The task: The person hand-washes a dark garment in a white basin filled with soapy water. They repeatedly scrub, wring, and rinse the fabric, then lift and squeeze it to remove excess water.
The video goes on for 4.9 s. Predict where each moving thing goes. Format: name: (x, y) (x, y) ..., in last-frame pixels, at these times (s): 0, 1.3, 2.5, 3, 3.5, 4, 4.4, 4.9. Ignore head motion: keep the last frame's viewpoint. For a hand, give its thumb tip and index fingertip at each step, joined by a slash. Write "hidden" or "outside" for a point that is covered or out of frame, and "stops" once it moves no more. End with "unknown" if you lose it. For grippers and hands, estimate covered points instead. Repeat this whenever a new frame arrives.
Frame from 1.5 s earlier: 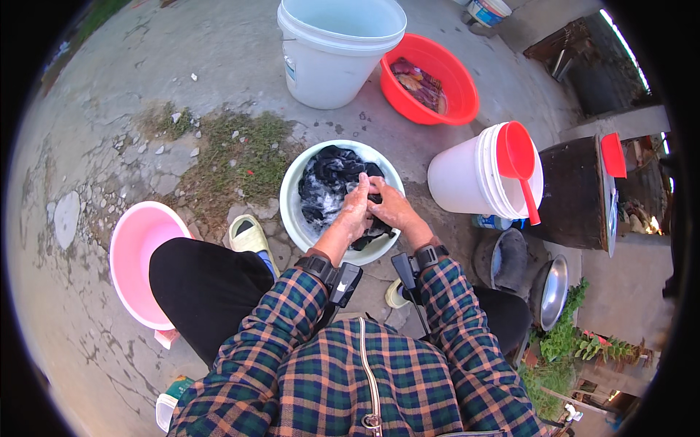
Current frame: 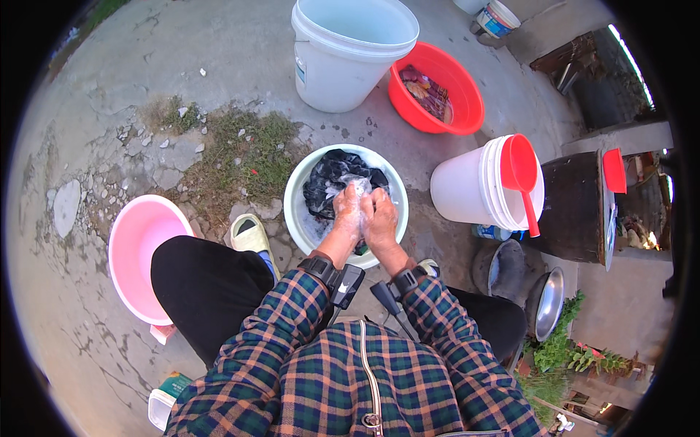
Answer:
dark garment: (343, 184) (350, 185) (347, 186) (352, 191) (356, 184) (358, 185) (363, 195) (360, 191)
right hand: (363, 195)/(368, 202) (357, 199)/(363, 197) (362, 212)/(362, 189) (355, 200)/(362, 193) (356, 197)/(361, 196) (355, 199)/(361, 198) (358, 222)/(372, 190) (365, 213)/(366, 197)

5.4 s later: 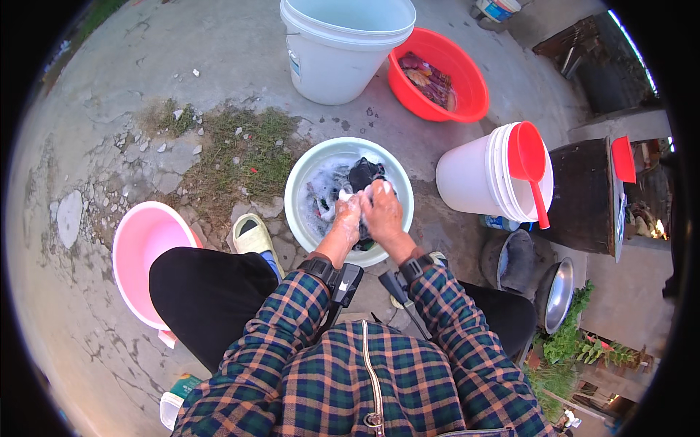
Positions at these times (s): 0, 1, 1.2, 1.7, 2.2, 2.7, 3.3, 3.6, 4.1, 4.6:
dark garment: (362, 186) (364, 190) (363, 191) (368, 192) (360, 207) (363, 201) (366, 175) (369, 202) (357, 196) (374, 204)
left hand: (355, 194)/(361, 193) (357, 181)/(361, 192) (357, 188)/(357, 196) (366, 181)/(367, 191) (355, 193)/(355, 191) (356, 191)/(358, 183) (383, 206)/(376, 185) (355, 176)/(344, 187) (354, 183)/(356, 182) (375, 188)/(368, 193)
right hand: (362, 193)/(370, 191) (362, 199)/(372, 195) (361, 200)/(368, 197) (367, 215)/(368, 191) (362, 195)/(367, 196) (366, 188)/(373, 192) (377, 175)/(386, 165) (381, 189)/(383, 170) (360, 185)/(369, 181) (371, 175)/(378, 150)

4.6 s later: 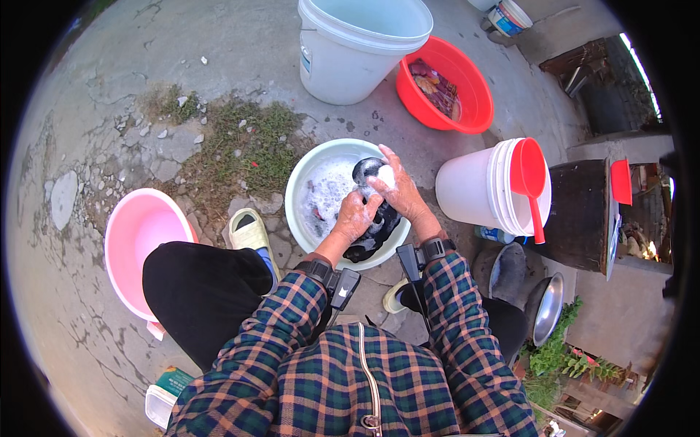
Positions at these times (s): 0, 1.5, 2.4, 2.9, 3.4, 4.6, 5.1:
dark garment: (376, 208) (372, 207) (358, 196) (369, 193) (370, 207) (404, 214) (388, 216)
left hand: (378, 192)/(370, 197) (337, 168)/(319, 170) (348, 182)/(359, 183) (357, 175)/(364, 183) (358, 176)/(359, 187) (377, 199)/(384, 188) (384, 159)/(380, 152)
right hand: (376, 179)/(385, 154) (410, 193)/(406, 180) (361, 202)/(373, 182) (361, 198)/(383, 184) (373, 184)/(385, 181) (464, 172)/(458, 161) (405, 187)/(414, 154)

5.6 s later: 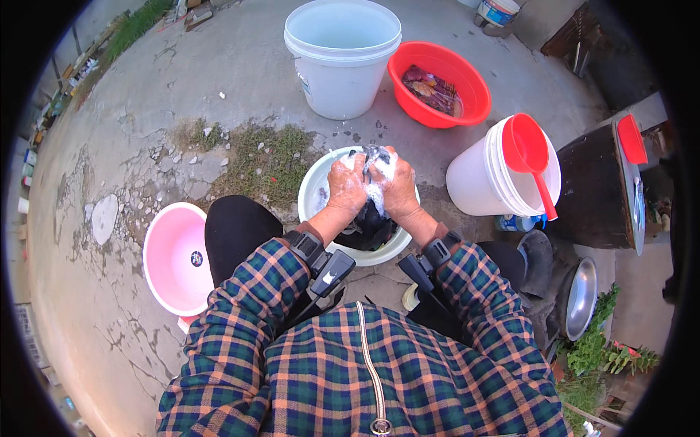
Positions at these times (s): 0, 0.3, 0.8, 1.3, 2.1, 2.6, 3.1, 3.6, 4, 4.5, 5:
dark garment: (372, 202) (373, 202) (373, 182) (370, 162) (371, 176) (366, 161) (365, 166) (375, 164) (381, 177) (366, 166) (357, 168)
left hand: (364, 174)/(362, 156) (373, 159)/(367, 149) (379, 152)/(370, 130) (355, 115)/(362, 114) (360, 148)/(375, 149) (347, 130)/(369, 130) (374, 147)/(372, 151) (370, 142)/(383, 146) (410, 196)/(409, 184) (393, 164)/(393, 167) (377, 152)/(378, 156)
right hand: (367, 168)/(376, 159) (377, 154)/(380, 152) (392, 145)/(402, 115) (373, 180)/(375, 155) (366, 184)/(378, 160) (364, 204)/(383, 146) (365, 200)/(374, 175) (377, 182)/(382, 169) (388, 169)/(394, 163) (384, 191)/(368, 170) (362, 203)/(366, 186)

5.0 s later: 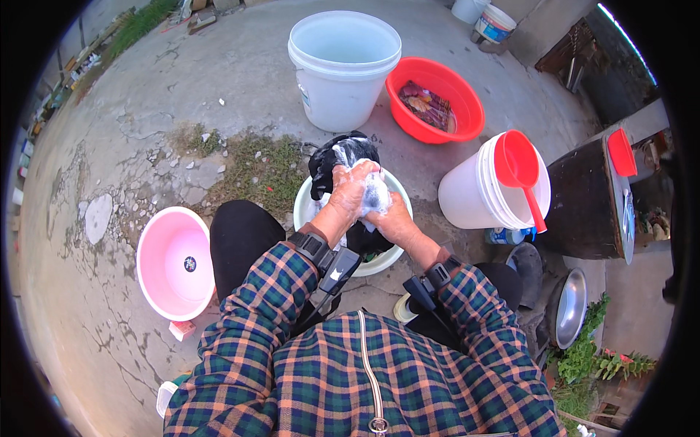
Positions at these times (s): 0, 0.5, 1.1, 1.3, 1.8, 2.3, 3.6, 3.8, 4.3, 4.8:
dark garment: (355, 180) (360, 179) (347, 197) (362, 200) (356, 198) (351, 199) (364, 179) (357, 178) (361, 200) (357, 198)
left hand: (375, 166)/(376, 169) (360, 150)/(366, 152) (353, 179)/(353, 186) (361, 188)/(361, 191) (358, 184)/(368, 186) (364, 189)/(367, 192) (335, 144)/(349, 143) (335, 145)/(351, 146) (348, 182)/(361, 180) (352, 181)/(369, 181)
right hand: (359, 214)/(363, 198) (361, 224)/(364, 207) (358, 204)/(367, 191) (374, 187)/(381, 185) (367, 193)/(375, 190) (367, 190)/(375, 191) (383, 195)/(389, 171) (373, 200)/(389, 166) (373, 190)/(381, 190) (368, 192)/(377, 192)

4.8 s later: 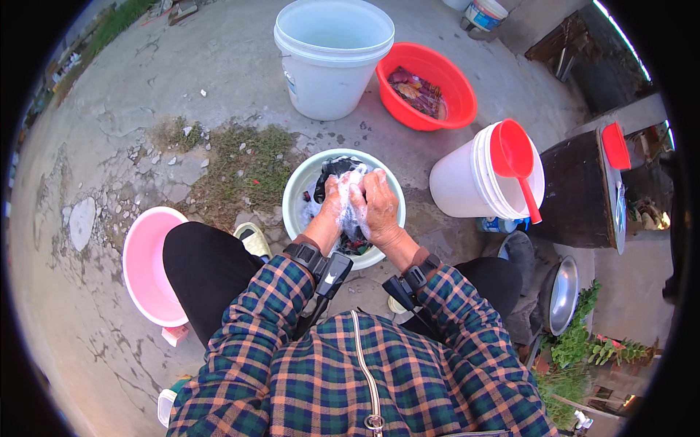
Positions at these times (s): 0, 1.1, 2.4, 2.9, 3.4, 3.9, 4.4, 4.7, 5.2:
dark garment: (349, 191) (357, 187) (348, 189) (360, 194) (360, 190) (363, 192) (345, 182) (341, 181) (345, 190)
left hand: (343, 172)/(361, 173) (360, 165)/(378, 169) (350, 168)/(357, 168) (363, 181)/(362, 174) (343, 156)/(374, 158) (365, 159)/(377, 157) (331, 144)/(345, 147) (346, 167)/(355, 168) (358, 172)/(366, 171)
right hand: (362, 185)/(371, 185) (370, 169)/(380, 166) (358, 194)/(367, 182) (373, 174)/(380, 178) (380, 152)/(386, 153) (373, 166)/(393, 139) (362, 206)/(359, 173) (349, 199)/(361, 187) (365, 182)/(375, 182)

